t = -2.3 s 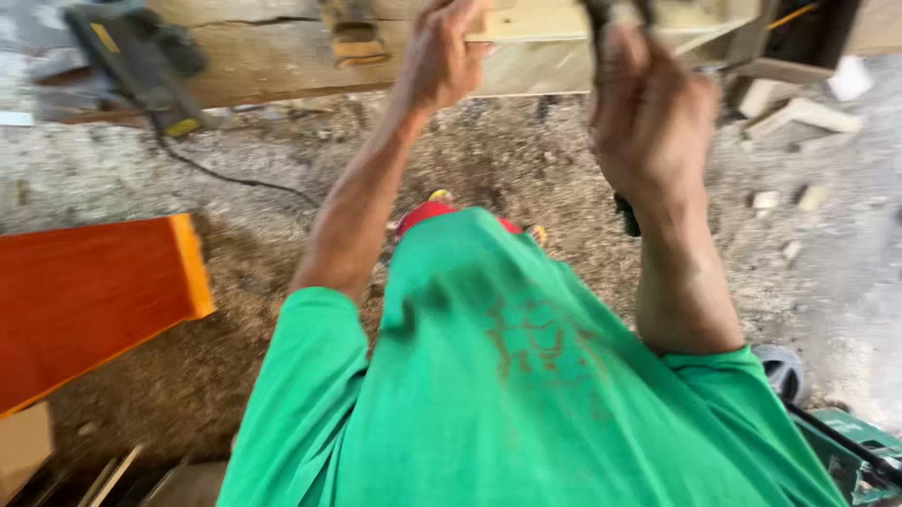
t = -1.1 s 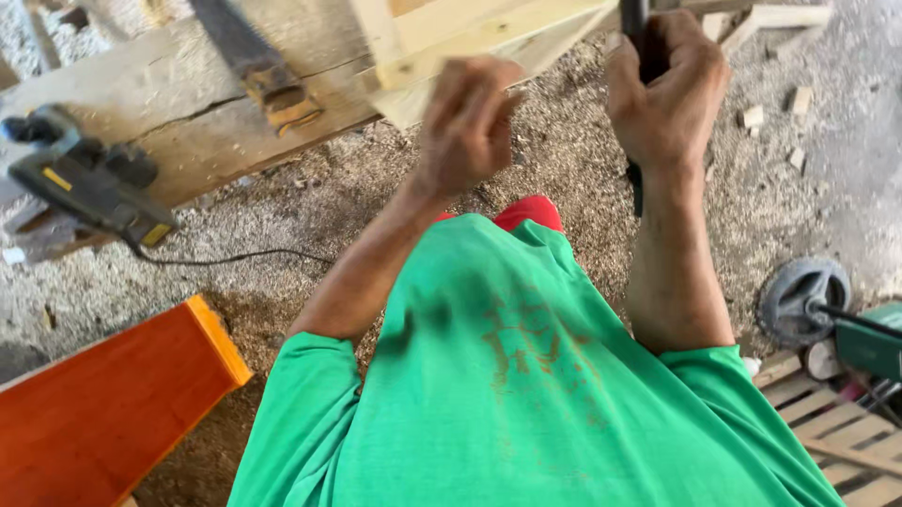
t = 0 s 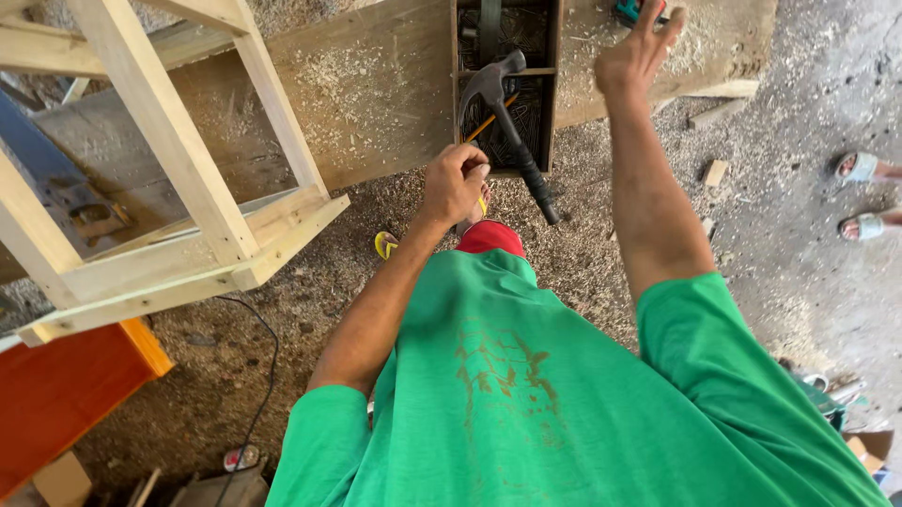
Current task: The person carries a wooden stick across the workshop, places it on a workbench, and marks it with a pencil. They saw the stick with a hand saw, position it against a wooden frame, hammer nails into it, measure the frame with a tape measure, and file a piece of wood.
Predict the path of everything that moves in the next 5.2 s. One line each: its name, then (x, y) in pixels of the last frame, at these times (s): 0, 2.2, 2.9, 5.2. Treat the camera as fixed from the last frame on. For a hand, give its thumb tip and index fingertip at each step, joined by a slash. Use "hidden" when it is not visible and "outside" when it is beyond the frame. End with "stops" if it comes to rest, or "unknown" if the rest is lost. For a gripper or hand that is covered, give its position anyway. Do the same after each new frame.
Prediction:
teal and orange tape measure: (634, 11) (338, 195) (364, 215) (374, 274)
left hand: (484, 170)/(481, 165) (75, 259)/(24, 258) (140, 264)/(117, 264) (138, 242)/(17, 177)
right hand: (631, 55)/outside (313, 198)/(319, 176) (344, 219)/(352, 207) (342, 255)/(348, 241)

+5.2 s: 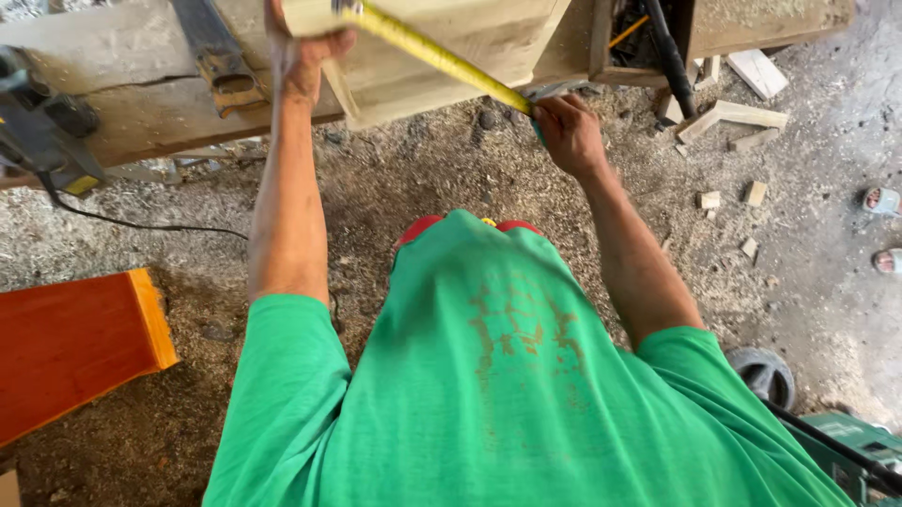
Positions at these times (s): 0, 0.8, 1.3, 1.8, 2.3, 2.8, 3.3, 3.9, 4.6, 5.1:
teal and orange tape measure: (543, 124) (525, 61) outside (594, 6) (569, 112) (616, 108) outside outside outside outside
left hand: (359, 30)/outside (299, 68)/(289, 60) (302, 49)/(271, 51) (305, 53)/(274, 55) (494, 111)/(478, 97) (587, 114)/(578, 98) (583, 35)/(573, 31) (600, 13)/(592, 17) (558, 53)/(551, 59) (452, 141)/(449, 139)
right hand: (524, 92)/(522, 89) (501, 51)/(505, 44) outside (563, 0)/outside (539, 136)/(545, 104) (590, 128)/(610, 91) outside outside (575, 7)/outside (447, 156)/(436, 151)

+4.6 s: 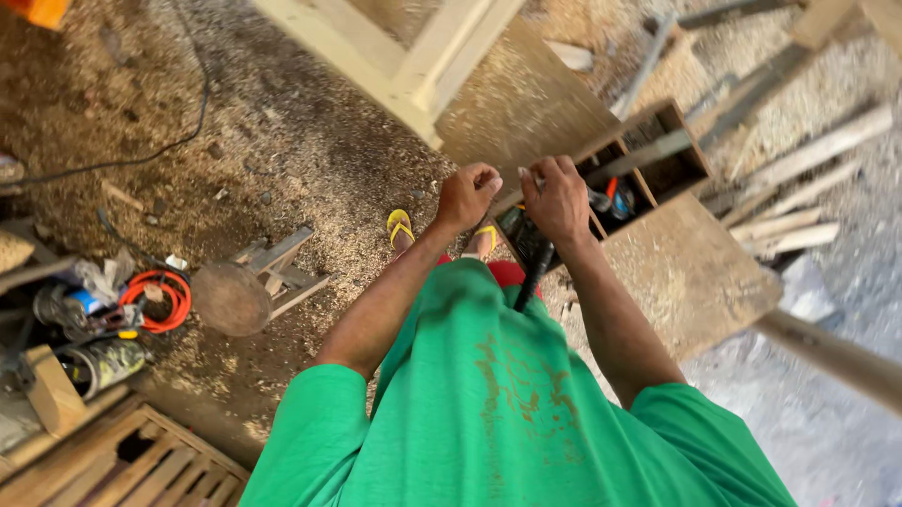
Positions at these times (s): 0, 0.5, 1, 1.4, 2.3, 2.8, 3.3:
hand saw with wooden handle: outside outside outside outside outside (416, 260) (445, 197)
left hand: (501, 180)/(496, 178) (362, 147)/(365, 143) (218, 57)/(226, 52) outside outside (408, 143)/(441, 105) (434, 91)/(462, 71)
right hand: (519, 170)/(530, 167) (310, 159)/(308, 146) outside outside outside (348, 298)/(390, 287) (392, 232)/(428, 225)

